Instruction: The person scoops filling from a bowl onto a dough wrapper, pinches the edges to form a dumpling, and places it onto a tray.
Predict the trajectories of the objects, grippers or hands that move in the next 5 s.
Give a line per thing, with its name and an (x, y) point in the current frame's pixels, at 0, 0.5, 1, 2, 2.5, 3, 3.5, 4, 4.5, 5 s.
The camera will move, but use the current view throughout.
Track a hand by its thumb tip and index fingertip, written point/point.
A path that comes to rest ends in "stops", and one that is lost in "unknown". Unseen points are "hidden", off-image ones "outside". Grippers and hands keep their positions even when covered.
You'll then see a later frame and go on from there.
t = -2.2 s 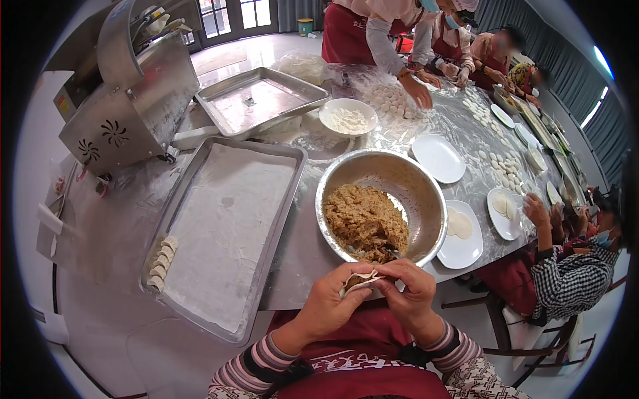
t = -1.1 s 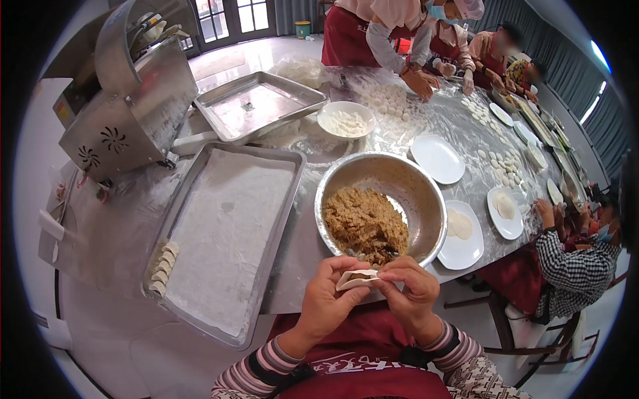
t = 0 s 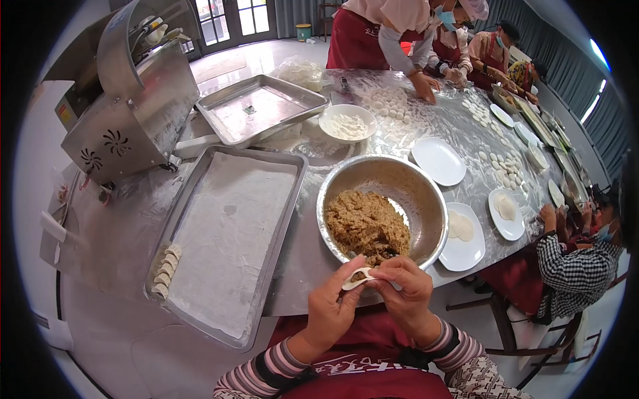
pleated dumpling: (359, 277) (361, 277) (363, 285) (363, 281) (361, 279) (353, 282) (344, 284) (341, 287) (340, 289) (345, 282)
left hand: (361, 285)/(357, 259) (368, 289)/(365, 261) (359, 295)/(367, 259) (370, 298)/(362, 254) (360, 291)/(360, 256) (362, 294)/(367, 272) (356, 294)/(354, 269) (356, 293)/(351, 266) (358, 292)/(354, 265) (356, 289)/(358, 263)
right hand: (369, 283)/(376, 272) (372, 285)/(381, 278) (370, 284)/(373, 278) (362, 289)/(370, 282) (358, 290)/(365, 277) (347, 303)/(346, 296) (341, 304)/(336, 293) (344, 303)/(334, 287) (346, 297)/(337, 273) (350, 291)/(351, 263)

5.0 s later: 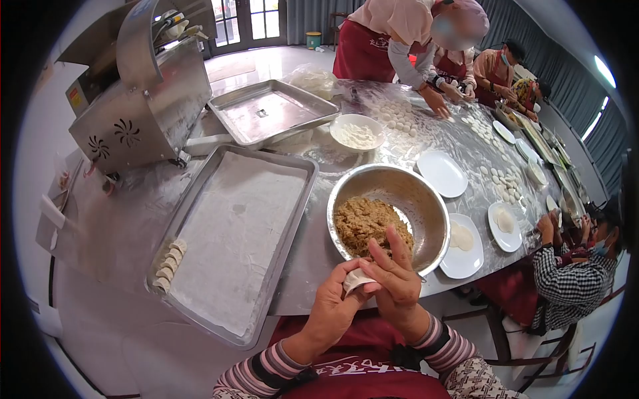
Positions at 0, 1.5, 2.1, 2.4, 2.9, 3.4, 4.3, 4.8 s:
pleated dumpling: (356, 280) (349, 291) (316, 295) (299, 297) (271, 298) (249, 292) (201, 293) (189, 229)
left hand: (366, 288)/(368, 263) (325, 258)/(369, 267) (310, 256)/(356, 265) (286, 255)/(335, 258) (239, 263)/(292, 269) (222, 273)/(256, 269) (168, 264)/(210, 261) (138, 251)/(134, 245)
right hand: (361, 289)/(363, 262) (355, 295)/(347, 289) (338, 310)/(333, 300) (319, 313)/(310, 305) (283, 308)/(256, 286) (256, 299)/(241, 269) (209, 297)/(188, 281) (187, 233)/(190, 226)

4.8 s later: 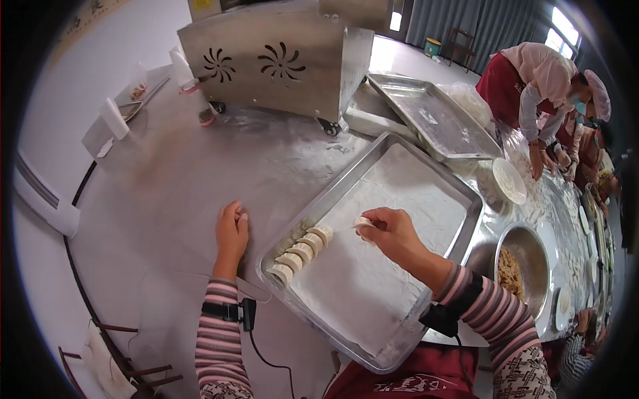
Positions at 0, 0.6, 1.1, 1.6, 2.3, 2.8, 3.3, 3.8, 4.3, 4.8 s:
pleated dumpling: (363, 225) (329, 223) stops
round dough wrapper: (546, 308) (546, 308) (546, 308) (546, 308) (546, 308) (540, 300) (541, 298) (551, 311) (514, 304) (498, 316)
left hand: (245, 214)/(241, 204) (248, 220)/(243, 206) (249, 220)/(243, 206) (248, 219)/(243, 207) (319, 311)/(312, 287) (535, 340)/(541, 335) (537, 335)/(543, 330) (546, 302)/(546, 307) (524, 298)/(520, 292) (508, 308)/(502, 306)
right hand: (361, 230)/(362, 221) (336, 221)/(338, 214) (330, 224)/(333, 219) (395, 248)/(395, 231) (575, 334)/(577, 331) (546, 297)/(546, 297) (542, 295)/(543, 296) (551, 318)/(556, 313) (521, 343)/(534, 326) (526, 332)/(531, 326)

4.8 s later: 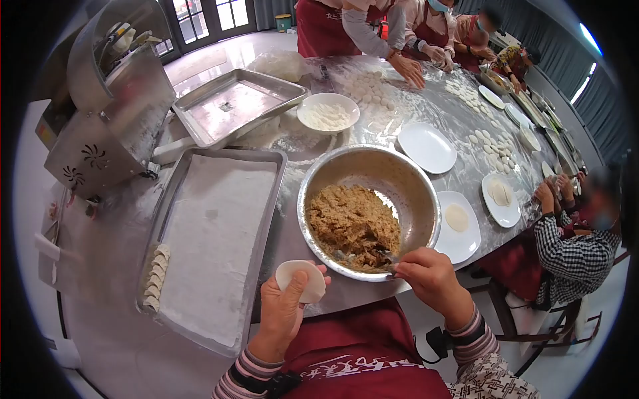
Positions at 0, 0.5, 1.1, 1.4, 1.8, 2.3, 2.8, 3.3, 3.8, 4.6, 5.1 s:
round dough wrapper: (301, 281) (306, 274) (310, 273) (309, 273) (315, 264) (343, 248) (344, 251) (338, 248) (341, 250) (346, 267) (324, 263)
flat metal filling spatula: (391, 258) (390, 257) (376, 258) (365, 240) (383, 229) (362, 276) (359, 269) (353, 273) (353, 276) (382, 254) (418, 232)
left hand: (303, 270)/(311, 266) (304, 262)/(309, 256) (305, 262)/(314, 257) (304, 261)/(312, 255) (291, 245)/(316, 241) (308, 231)/(345, 226) (306, 233)/(346, 228) (300, 230)/(341, 225) (302, 233)/(342, 228) (308, 238)/(357, 241) (285, 238)/(332, 236)
right hand: (400, 277)/(401, 268) (397, 262)/(399, 257) (374, 258)/(376, 255) (377, 232)/(371, 235) (406, 222)/(398, 224) (381, 316)/(380, 306) (376, 308)/(376, 297) (373, 315)/(369, 307) (378, 324)/(372, 316) (419, 241)/(411, 241) (449, 224)/(446, 223)

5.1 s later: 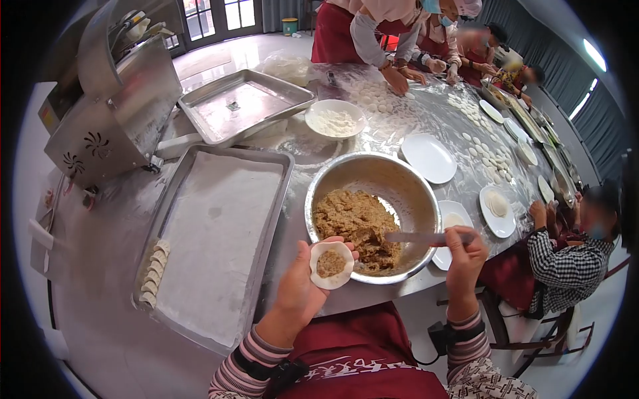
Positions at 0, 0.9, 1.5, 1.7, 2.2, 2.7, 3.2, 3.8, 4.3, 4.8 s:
round dough wrapper: (330, 264) (363, 287) (357, 291) (355, 291) (357, 292) (357, 291) (356, 285) (364, 290) (355, 287) (356, 283)
flat metal filling spatula: (421, 237) (416, 256) stops
left hand: (296, 238)/(341, 239) (349, 276)/(371, 263) (366, 299)/(363, 265) (367, 297)/(364, 269) (369, 297)/(366, 274) (365, 296)/(365, 273) (363, 292)/(358, 271) (363, 299)/(370, 275) (357, 292)/(354, 269) (364, 293)/(359, 266)
right hand: (451, 231)/(448, 230) (371, 300)/(373, 294) (369, 295)/(368, 281) (371, 291)/(374, 276) (374, 291)/(377, 283) (372, 289)/(373, 280) (375, 287)/(380, 280) (373, 294)/(379, 284) (369, 289)/(373, 280) (373, 288)/(381, 281)

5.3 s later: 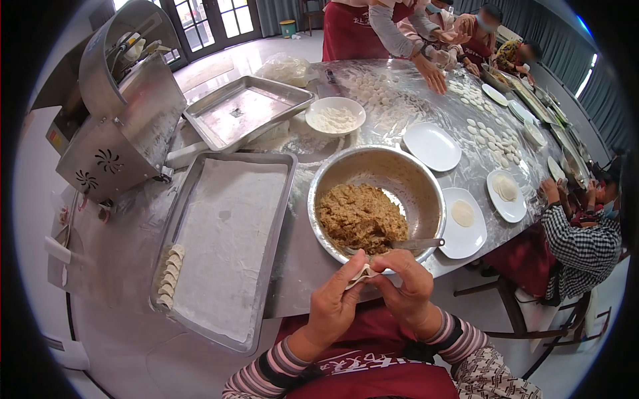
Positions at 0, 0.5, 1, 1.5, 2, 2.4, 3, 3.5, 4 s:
left hand: (361, 280)/(359, 253) (363, 281)/(357, 252) (355, 290)/(370, 253) (369, 288)/(357, 251) (367, 289)/(368, 250) (362, 282)/(342, 246) (357, 288)/(364, 267) (348, 294)/(349, 270) (347, 290)/(345, 268)
right hand: (370, 275)/(377, 265) (367, 274)/(373, 262) (368, 282)/(371, 273) (366, 274)/(372, 265) (361, 282)/(365, 276) (357, 277)/(361, 273) (342, 294)/(331, 279) (323, 300)/(317, 293) (327, 300)/(320, 293)

